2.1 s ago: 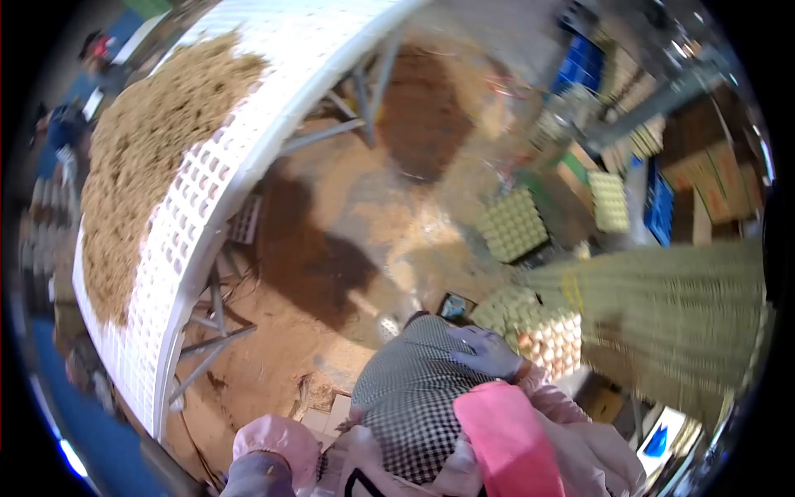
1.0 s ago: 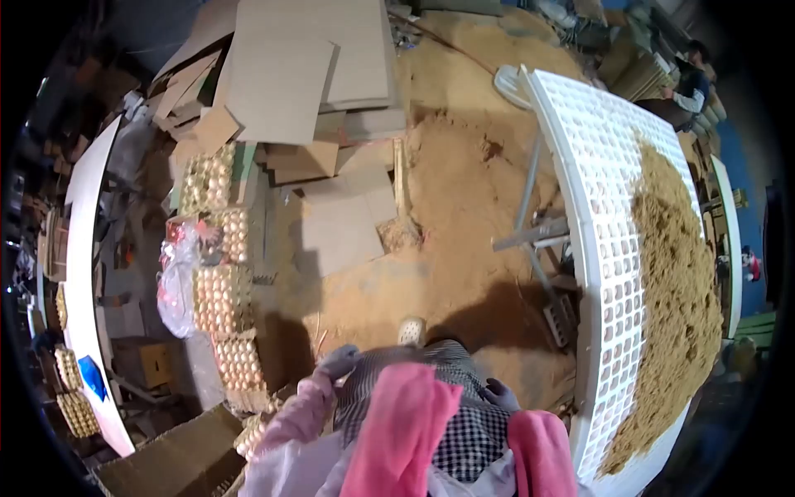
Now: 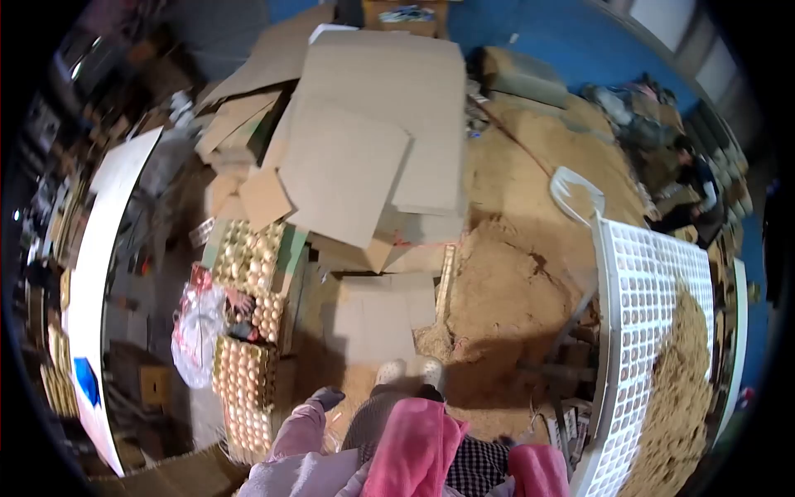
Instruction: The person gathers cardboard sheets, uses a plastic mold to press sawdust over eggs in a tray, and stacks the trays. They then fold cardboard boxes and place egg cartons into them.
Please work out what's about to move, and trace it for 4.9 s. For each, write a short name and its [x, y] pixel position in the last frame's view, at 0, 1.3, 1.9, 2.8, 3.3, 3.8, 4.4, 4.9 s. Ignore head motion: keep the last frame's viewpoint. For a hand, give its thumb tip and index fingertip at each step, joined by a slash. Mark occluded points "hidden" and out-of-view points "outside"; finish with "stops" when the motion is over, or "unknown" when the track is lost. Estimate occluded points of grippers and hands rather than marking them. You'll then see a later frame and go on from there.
white foam egg tray: [330, 30] [330, 30] [330, 30] [329, 14] [355, 76] [471, 377] [641, 444] outside
pile of sawdust: [671, 404] [671, 404] [671, 404] [671, 404] [671, 404] [671, 404] [671, 404] outside
left hand: [344, 396]/[342, 394] [350, 170]/[335, 160] [373, 88]/[356, 86] [368, 95]/[353, 90] [391, 86]/[379, 85] [499, 332]/[460, 356] [618, 453]/[630, 446] outside
right hand: [496, 427]/[497, 427] [470, 275]/[474, 266] [458, 35]/[457, 30] [338, 27]/[341, 22] [398, 58]/[386, 51] [462, 304]/[461, 322] outside outside

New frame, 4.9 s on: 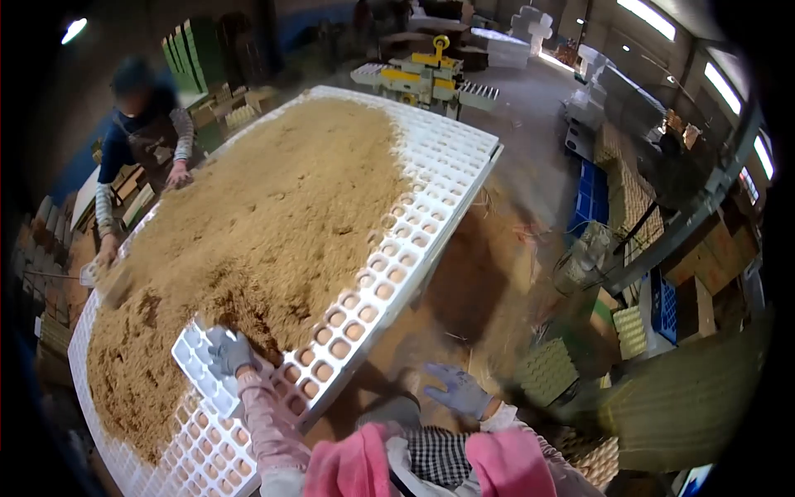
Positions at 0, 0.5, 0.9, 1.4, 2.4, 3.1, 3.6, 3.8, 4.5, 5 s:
white foam egg tray: [214, 367] [261, 255] [355, 189] [353, 141] [399, 95] [382, 108] [408, 92] [447, 93] [389, 98] [454, 104]
pile of sawdust: [248, 248] [289, 209] [325, 166] [352, 151] [386, 109] [376, 129] [405, 103] [422, 81] [374, 137] [408, 117]
left hand: [241, 332]/[224, 334] [282, 239]/[266, 247] [362, 192]/[348, 201] [367, 149]/[354, 155] [401, 112]/[399, 107] [383, 118]/[372, 119] [412, 105]/[408, 100] [451, 118]/[448, 112] [395, 168]/[374, 167] [490, 133]/[474, 126]
right hand: [428, 395]/[427, 368] [495, 276]/[489, 267] [490, 156]/[484, 148] [478, 136]/[481, 130] [478, 132]/[482, 128] [482, 132]/[483, 127] [480, 129]/[481, 124] [470, 111]/[464, 98] [395, 113]/[384, 105] [472, 116]/[456, 106]

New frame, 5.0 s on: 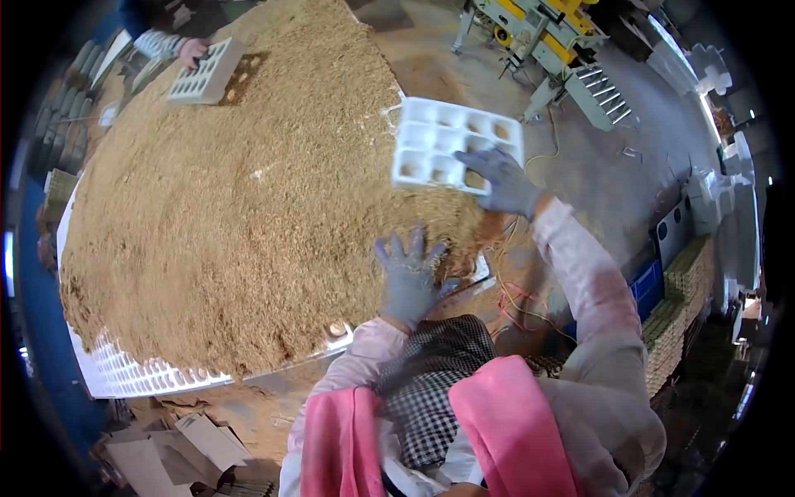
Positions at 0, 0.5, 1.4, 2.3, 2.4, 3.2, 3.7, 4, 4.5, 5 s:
white foam egg tray: [457, 148] [279, 297] [195, 249] [168, 320] [205, 289] [142, 209] [219, 96] [278, 41] [144, 234] [128, 294]
pile of sawdust: [242, 205] [238, 233] [197, 210] [141, 272] [135, 270] [198, 174] [226, 140] [206, 154] [138, 226] [129, 289]
left hand: [453, 284]/[438, 245] [218, 344]/[204, 323] [176, 337]/[163, 330] [140, 362]/[128, 357] [145, 360]/[130, 353] [158, 345]/[148, 334] unknown
right hand: [479, 198]/[455, 157] [285, 347]/[276, 307] [205, 289]/[194, 261] [177, 349]/[165, 326] [205, 317]/[199, 294] [145, 235]/[144, 212] unknown

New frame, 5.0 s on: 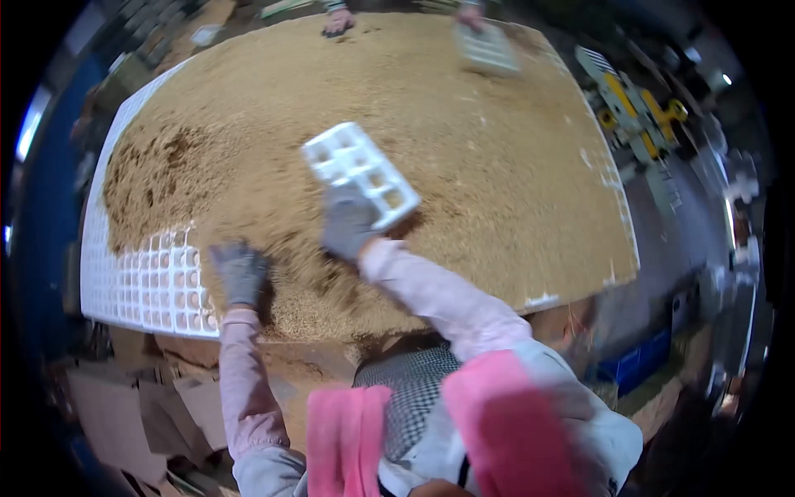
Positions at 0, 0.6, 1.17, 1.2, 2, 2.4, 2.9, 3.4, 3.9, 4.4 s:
white foam egg tray: [360, 176] [432, 257] [329, 251] [304, 250] [346, 156] [179, 161] [368, 96] [179, 165] [180, 221] [122, 258]
pile of sawdust: [342, 174] [293, 195] [204, 205] [195, 207] [214, 179] [205, 168] [223, 161] [175, 186] [163, 193] [146, 217]
left hand: [262, 261]/[252, 248] [367, 335]/[360, 306] [272, 312]/[267, 293] [258, 308]/[253, 289] [157, 285]/[146, 271] [160, 289]/[145, 274] [176, 311]/[172, 306] [177, 314]/[173, 302] [165, 303]/[162, 286] [114, 304]/[115, 303]
right hand: [338, 231]/[339, 204] [400, 286]/[438, 247] [294, 281]/[331, 236] [272, 280]/[305, 237] [310, 164]/[346, 160] [161, 190]/[171, 171] [339, 100]/[372, 77] [180, 204]/[178, 168] [168, 250]/[178, 216] [123, 285]/[120, 262]

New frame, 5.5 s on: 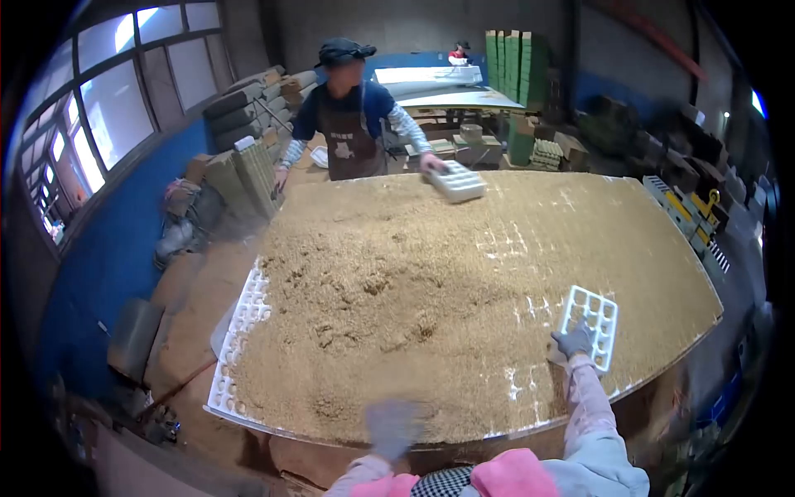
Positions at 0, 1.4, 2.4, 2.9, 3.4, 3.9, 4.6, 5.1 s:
white foam egg tray: [586, 329] [256, 346] [229, 368] [492, 321] [281, 285] [363, 327] [304, 322] [368, 256]
pile of sawdust: [422, 292] [303, 336] [315, 326] [358, 299] [319, 291] [321, 306] [323, 295] [342, 294]
left hand: [422, 427]/[417, 406] [209, 403]/[210, 398] [210, 399]/[209, 397] [233, 382]/[214, 370] [230, 377]/[212, 368] [223, 403]/[218, 394] [230, 398]/[221, 374] [226, 385]/[218, 376]
right hand: [553, 337]/[583, 317] [241, 373]/[244, 348] [229, 401]/[228, 372] [465, 312]/[495, 307] [267, 312]/[271, 289] [335, 341]/[363, 322] [288, 353]/[301, 329] [344, 264]/[372, 247]

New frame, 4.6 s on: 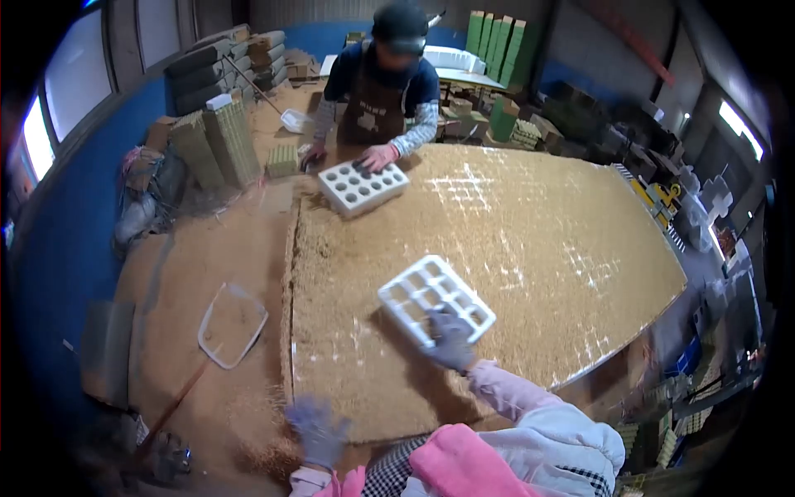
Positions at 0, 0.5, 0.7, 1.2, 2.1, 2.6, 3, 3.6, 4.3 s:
white foam egg tray: [436, 307] [463, 230] [407, 206] [348, 383] [365, 393] [628, 372] [629, 348] [628, 433] hidden
pile of sawdust: [460, 273] [428, 273] [424, 272] [439, 272] [507, 275] [545, 289] [599, 286] [534, 247] [534, 247]
left hand: [346, 424]/[322, 399] [310, 407]/[291, 399] [307, 404]/[289, 398] [285, 413]/[272, 406] [315, 391]/[299, 383] [359, 408]/[340, 394] [540, 366]/[530, 350] [584, 330]/[582, 314] [666, 293]/[665, 285]
right hand: [421, 346]/[431, 315] [435, 238]/[461, 220] [381, 222]/[402, 201] [372, 423]/[347, 395] [375, 433]/[363, 404] [612, 380]/[630, 367] [614, 368]/[624, 351] [621, 434]/[625, 432] [642, 423]/[638, 427]

